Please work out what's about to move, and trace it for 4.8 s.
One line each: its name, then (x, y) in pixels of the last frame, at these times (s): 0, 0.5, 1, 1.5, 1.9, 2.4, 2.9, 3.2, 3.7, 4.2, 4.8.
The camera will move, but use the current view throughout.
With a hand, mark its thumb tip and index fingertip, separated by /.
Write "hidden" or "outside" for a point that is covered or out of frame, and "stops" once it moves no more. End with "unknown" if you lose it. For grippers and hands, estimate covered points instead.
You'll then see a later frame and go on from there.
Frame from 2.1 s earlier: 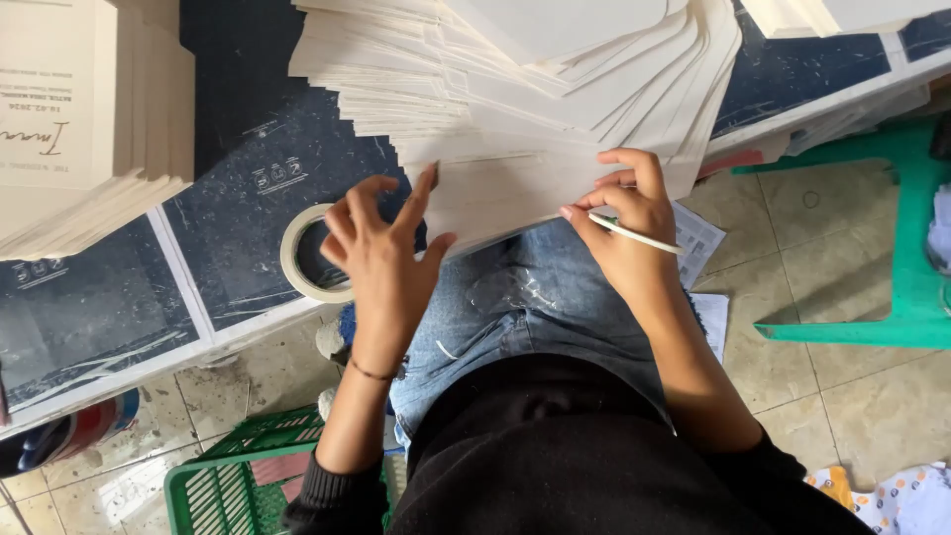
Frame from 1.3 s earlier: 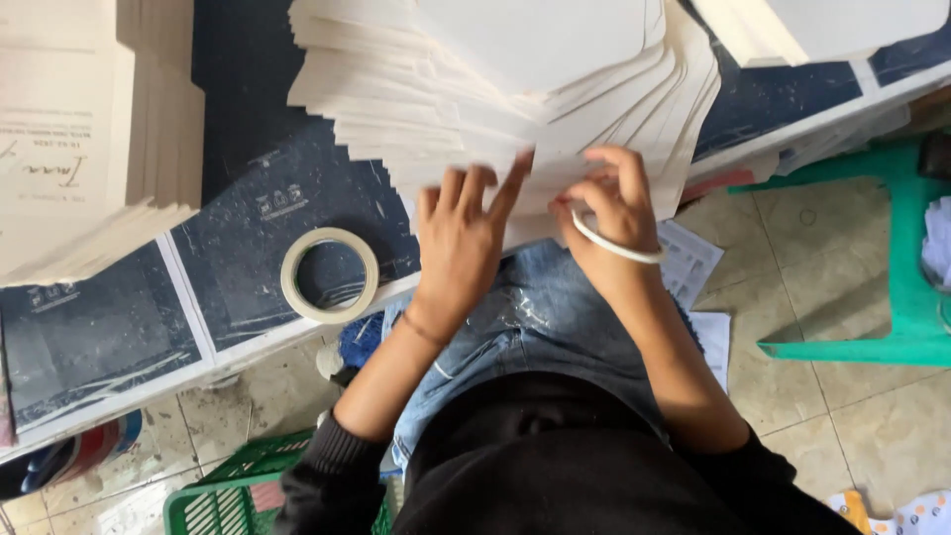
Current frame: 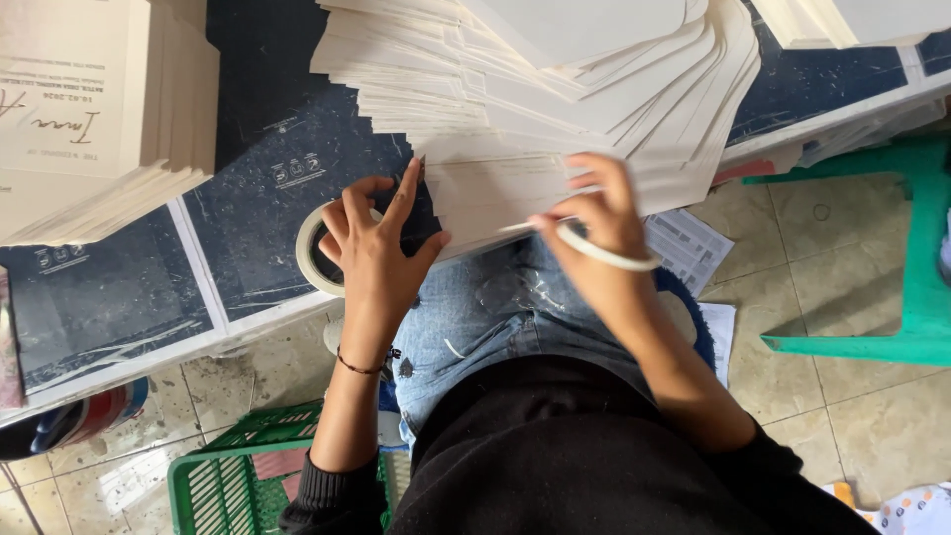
stack of cream and white envelope blanks: (542, 86) (542, 86) (542, 86) (542, 86) (534, 59) (528, 38) (531, 44) (526, 58) (521, 132) (526, 126) (533, 149)
thin white tape roll: (606, 248) (662, 234) (656, 229) (649, 277) (633, 115) outside outside outside (623, 57) (732, 93) (759, 58)
wider cream tape roll: (342, 248) (342, 248) (342, 248) (342, 248) (258, 238) (230, 231) stops
left hand: (443, 244)/(414, 167) (568, 242)/(565, 168) (528, 193)/(553, 158) (528, 237)/(553, 192) (312, 242)/(258, 204) (410, 161)/(345, 85) (425, 34)/outside (404, 40)/outside (382, 177)/(274, 97) (413, 137)/(295, 53) (418, 150)/(308, 80)
right hand: (537, 216)/(555, 217) (588, 199)/(612, 198) (594, 182)/(610, 180) (589, 221)/(590, 218) unknown

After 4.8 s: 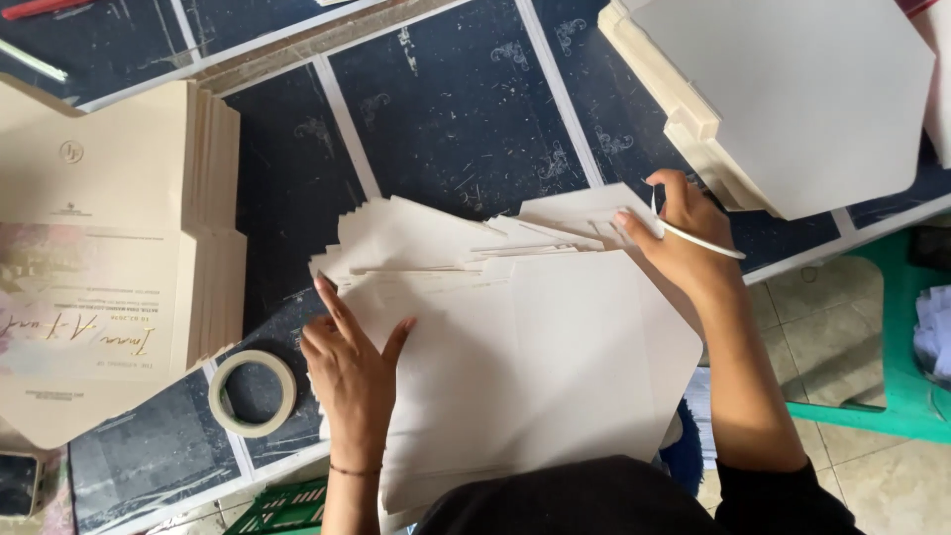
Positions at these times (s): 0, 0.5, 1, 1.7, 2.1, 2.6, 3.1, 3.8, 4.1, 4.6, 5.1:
stack of cream and white envelope blanks: (505, 349) (521, 353) (566, 287) (510, 314) (514, 310) (515, 332) (513, 345) (567, 296) (567, 286) (521, 319) (542, 300)
thin white tape roll: (698, 239) (743, 366) (809, 350) (859, 309) (825, 384) (846, 389) (813, 422) (820, 376) (847, 368) (810, 393) (808, 364)
left hand: (413, 323)/(319, 287) (420, 323)/(337, 291) (401, 289)/(290, 254) (340, 359)/(178, 247) (350, 424)/(153, 285) (287, 314)/(187, 262) (214, 391)/(159, 279) (432, 378)/(277, 242) (417, 401)/(230, 258) (285, 289)/(242, 233) (343, 469)/(253, 249)
right hand: (622, 222)/(654, 187) (689, 353)/(706, 305) (694, 343)/(739, 292) (755, 309)/(857, 226) (701, 346)/(829, 280) (711, 341)/(859, 286) (705, 367)/(871, 336) (726, 336)/(872, 234) (732, 306)/(895, 255) (688, 331)/(807, 284) (694, 292)/(852, 219)

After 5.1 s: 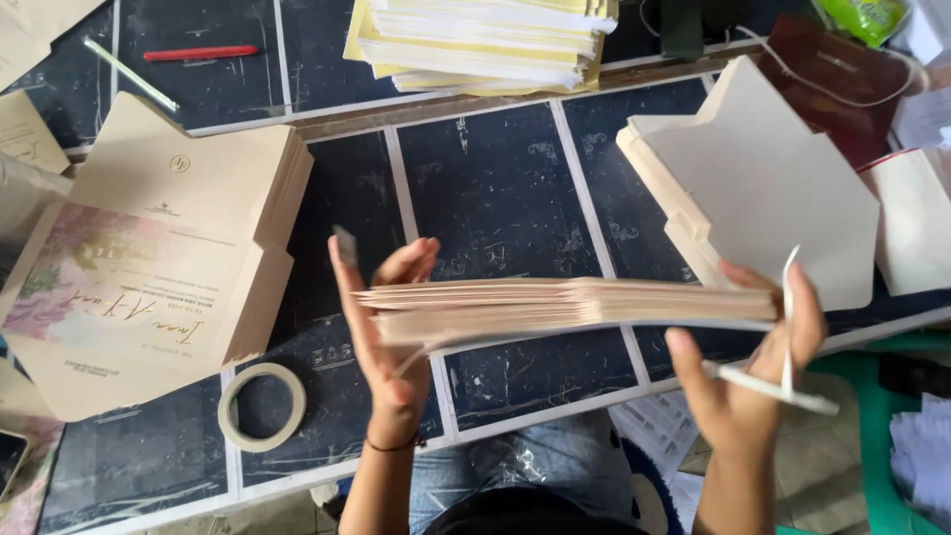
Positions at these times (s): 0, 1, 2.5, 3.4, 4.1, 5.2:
stack of cream and white envelope blanks: (565, 308) (514, 296) (544, 278) (554, 324) (542, 343) (568, 341)
thin white tape roll: (770, 388) (756, 371) (795, 352) (767, 400) (753, 413) (759, 433)
left hand: (391, 410)/(335, 239) (423, 328)/(308, 234) (463, 319)/(338, 223) (388, 269)/(331, 215) (404, 286)/(339, 225) (399, 306)/(362, 235)
right hand: (682, 329)/(798, 273) (658, 321)/(725, 257) (681, 344)/(776, 248) (684, 361)/(773, 294) (666, 376)/(776, 311) (684, 366)/(784, 319)

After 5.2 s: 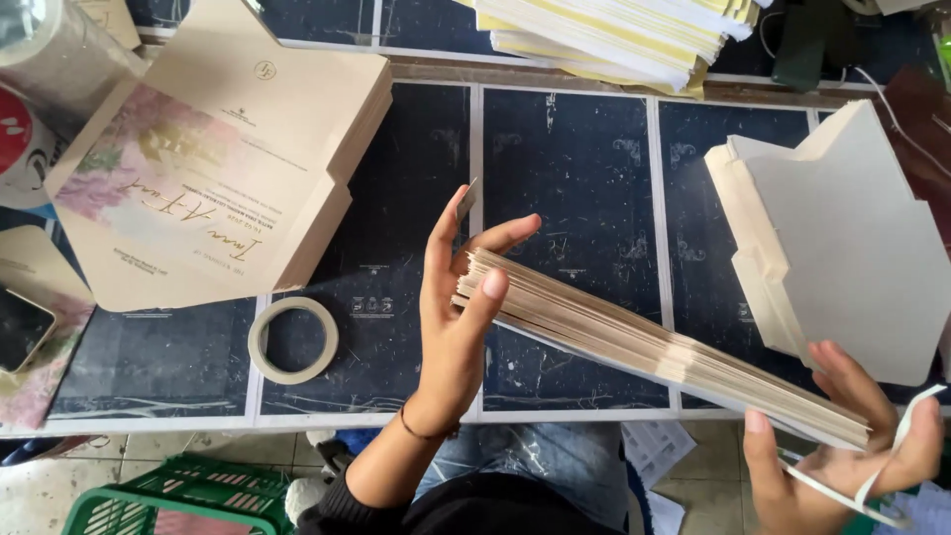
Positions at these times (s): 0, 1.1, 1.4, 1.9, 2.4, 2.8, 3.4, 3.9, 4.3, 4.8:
stack of cream and white envelope blanks: (661, 354) (643, 348) (643, 356) (649, 343) (652, 341) (649, 340) (651, 338) (659, 315) (648, 321) (657, 310)
thin white tape roll: (835, 495) (815, 490) (814, 492) (814, 486) (811, 483) (810, 483) (827, 484) (819, 470) (816, 470) (826, 461)
left hand: (503, 276)/(466, 190) (499, 267)/(448, 197) (490, 283)/(441, 206) (494, 278)/(445, 202) (495, 268)/(446, 193) (507, 258)/(452, 191) (481, 253)/(410, 189) (541, 284)/(506, 243) (545, 308)/(507, 256) (538, 298)/(531, 281)
right hand: (752, 405)/(908, 388) (740, 403)/(881, 382) (739, 405)/(890, 384) (739, 398)/(892, 378) (740, 398)/(883, 376) (740, 401)/(883, 381) (742, 391)/(896, 364) (737, 386)/(888, 359) (734, 387)/(893, 356) (739, 373)/(889, 343)

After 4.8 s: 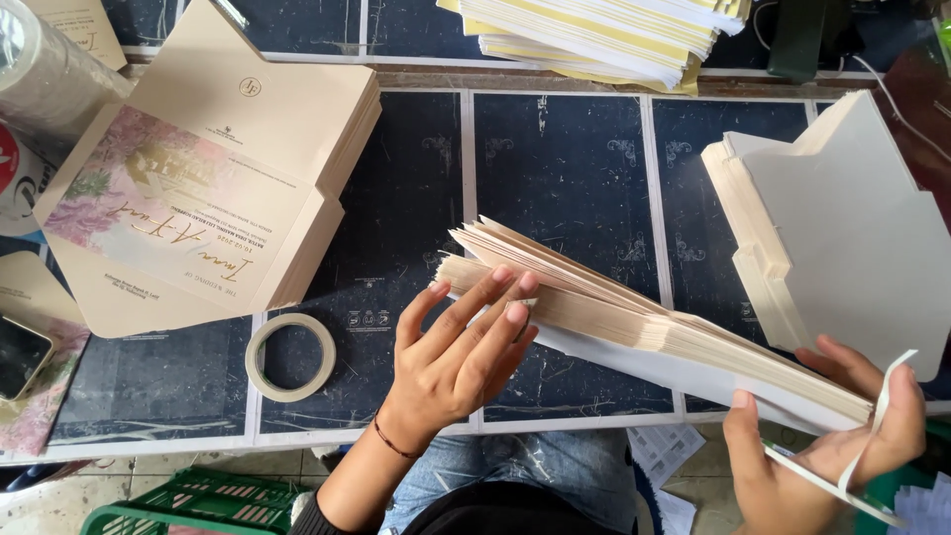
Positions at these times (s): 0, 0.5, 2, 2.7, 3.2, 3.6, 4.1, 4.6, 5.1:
stack of cream and white envelope blanks: (651, 330) (647, 339) (661, 323) (642, 344) (632, 337) (637, 339) (640, 326) (647, 311) (646, 303)
thin white tape roll: (832, 484) (840, 486) (857, 508) (886, 509) (876, 494) (848, 476) (834, 465) stops
left hand: (530, 319)/(519, 308) (544, 343)/(548, 293) (559, 318)/(558, 240) (584, 365)/(573, 250) (601, 384)/(574, 254) (595, 369)/(580, 284) (556, 321)/(538, 295) (552, 304)/(540, 271) (546, 305)/(537, 267)
right hand: (740, 389)/(892, 362) (745, 389)/(895, 362) (741, 411)/(907, 403) (756, 407)/outside (740, 403)/outside (730, 396)/(912, 364) (727, 379)/(904, 344) (730, 372)/(890, 342) (726, 371)/(882, 345)

